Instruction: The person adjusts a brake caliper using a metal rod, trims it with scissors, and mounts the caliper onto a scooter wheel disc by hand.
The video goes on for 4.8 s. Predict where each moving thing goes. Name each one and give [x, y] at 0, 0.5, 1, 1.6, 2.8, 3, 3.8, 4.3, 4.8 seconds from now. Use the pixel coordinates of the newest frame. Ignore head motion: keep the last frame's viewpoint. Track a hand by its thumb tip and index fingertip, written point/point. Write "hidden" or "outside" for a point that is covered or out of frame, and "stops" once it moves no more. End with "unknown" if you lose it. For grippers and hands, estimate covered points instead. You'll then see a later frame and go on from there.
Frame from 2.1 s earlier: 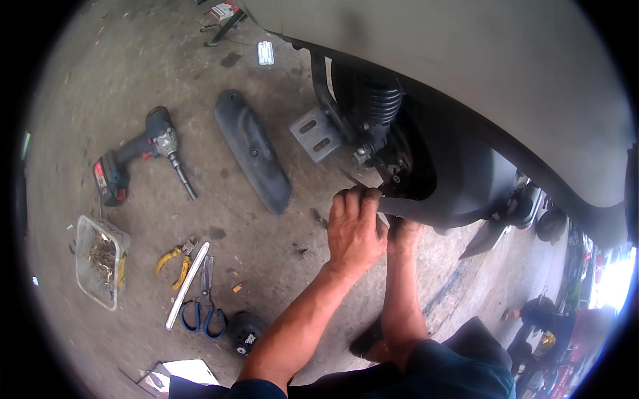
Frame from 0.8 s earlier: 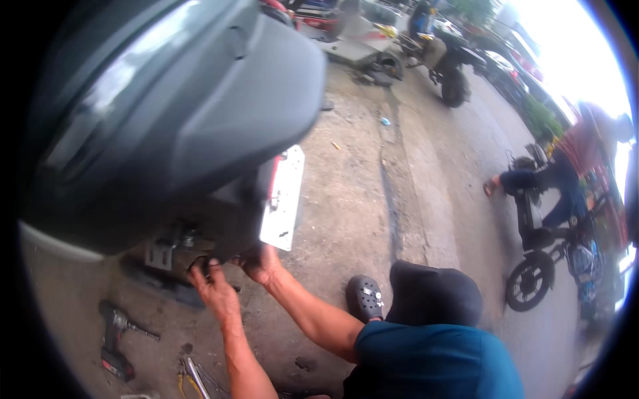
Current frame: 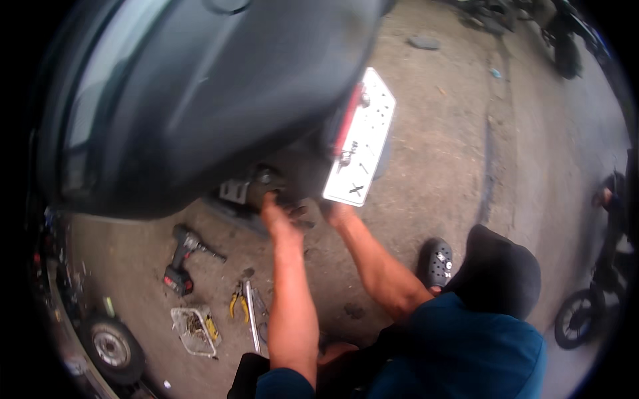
left hand: [270, 188]/[284, 186] [275, 186]/[279, 183] [290, 182]/[295, 180] [290, 185]/[298, 181] [286, 189]/[293, 184] [285, 189]/[294, 185] [285, 187]/[294, 185] [288, 185]/[296, 182] [297, 165]/[302, 156]
right hand: [331, 172]/[323, 164] [323, 169]/[319, 157] [326, 172]/[315, 165] [327, 164]/[316, 163] [327, 160]/[310, 164] [326, 158]/[310, 164] [324, 161]/[310, 168] [330, 157]/[318, 166] [347, 151]/[333, 149]

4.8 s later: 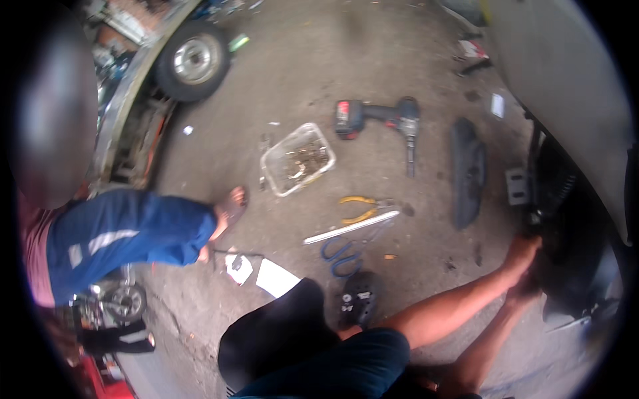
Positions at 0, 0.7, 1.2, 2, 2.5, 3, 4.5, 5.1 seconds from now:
black and purple brake caliper: hidden [494, 257] [475, 254] [476, 260] [472, 247] stops
left hand: [538, 241]/[540, 238] [500, 234]/[493, 226] [481, 243]/[477, 227] [490, 248]/[480, 232] [484, 246]/[472, 228] [524, 233]/[529, 239] [541, 257]/[544, 249] [536, 268]/[541, 240]
right hand: [543, 272]/[539, 256] [477, 264]/[504, 247] [472, 261]/[485, 243] [507, 264]/[518, 255] [533, 267]/[534, 256] [535, 275]/[536, 259] [547, 275]/[553, 259] [544, 273]/[549, 258]

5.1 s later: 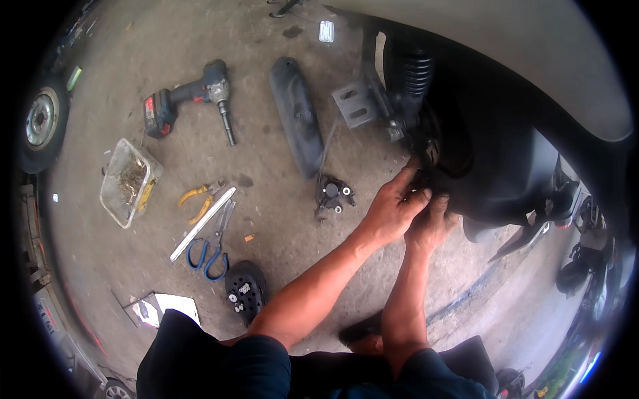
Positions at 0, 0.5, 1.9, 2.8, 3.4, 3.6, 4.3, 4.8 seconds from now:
black and purple brake caliper: [333, 195] [335, 197] [421, 186] [414, 174] [419, 171] [423, 175] [418, 168] [414, 168]
left hand: [429, 190]/[423, 156] [342, 204]/[321, 183] [408, 155]/[423, 161] [404, 140]/[423, 149] [408, 144]/[425, 158] [384, 141]/[378, 150] [362, 180]/[352, 160] [347, 187]/[343, 165]
right hand: [444, 192]/[444, 172] [442, 192]/[446, 176] [441, 184]/[427, 167] [433, 176]/[420, 159] [438, 176]/[427, 155] [437, 175]/[427, 152] [431, 169]/[420, 149] [426, 166]/[419, 147]

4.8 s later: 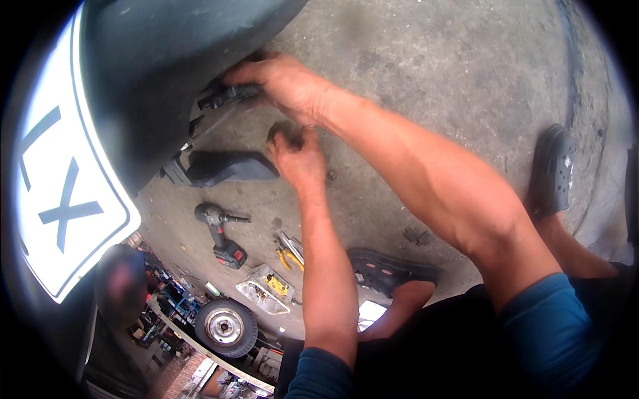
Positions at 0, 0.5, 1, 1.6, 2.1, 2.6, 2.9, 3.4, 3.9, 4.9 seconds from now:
black and purple brake caliper: [230, 95] [233, 94] [237, 98] [269, 195] [269, 221] [273, 234] [256, 213] [279, 187] [301, 152] [293, 184]
long flat metal rod: [292, 246] [292, 246] [292, 246] [292, 246] [292, 246] [292, 246] [292, 246] [292, 246] [310, 244] [333, 250]
left hand: [306, 126]/[282, 124] [311, 128]/[288, 127] [295, 147]/[286, 139] [291, 269]/[271, 246] [274, 242]/[263, 209] [282, 257]/[261, 227] [257, 255]/[248, 227] [316, 261]/[306, 262] [341, 269]/[327, 269] [354, 289]/[349, 276]
right hand: [225, 74]/[220, 68] [230, 77]/[224, 74] [235, 81]/[230, 78] [274, 219]/[264, 162] [275, 242]/[262, 197] [246, 211]/[251, 220] [244, 179]/[241, 201] [241, 173]/[259, 194] [268, 134]/[275, 152] [263, 160]/[271, 176]

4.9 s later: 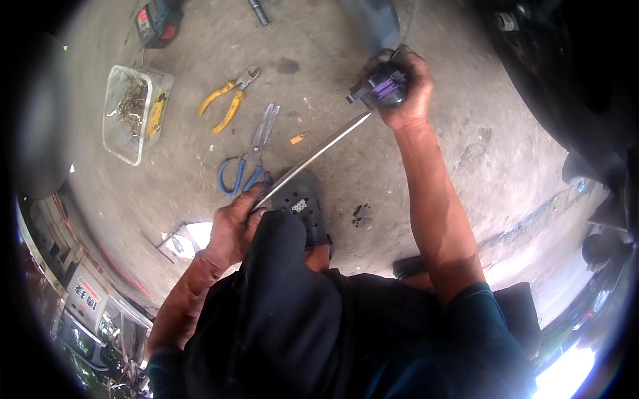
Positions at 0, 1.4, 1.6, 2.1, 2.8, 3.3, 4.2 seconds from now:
black and purple brake caliper: [383, 86] [358, 82] [364, 83] [363, 86] [375, 73] [378, 74] [387, 76]
long flat metal rod: [313, 159] [283, 142] [275, 151] [291, 137] [296, 108] [429, 68] [494, 61]
left hand: [260, 210]/[261, 189] [230, 209]/[241, 173] [228, 221]/[243, 181] [224, 225]/[242, 183] [243, 160]/[277, 115] [592, 108]/[576, 95] outside
right hand: [407, 49]/[387, 57] [376, 54]/[364, 51] [379, 56]/[368, 52] [376, 56]/[366, 55] [388, 49]/[376, 46] [410, 72]/[403, 66] [517, 19]/[494, 34]

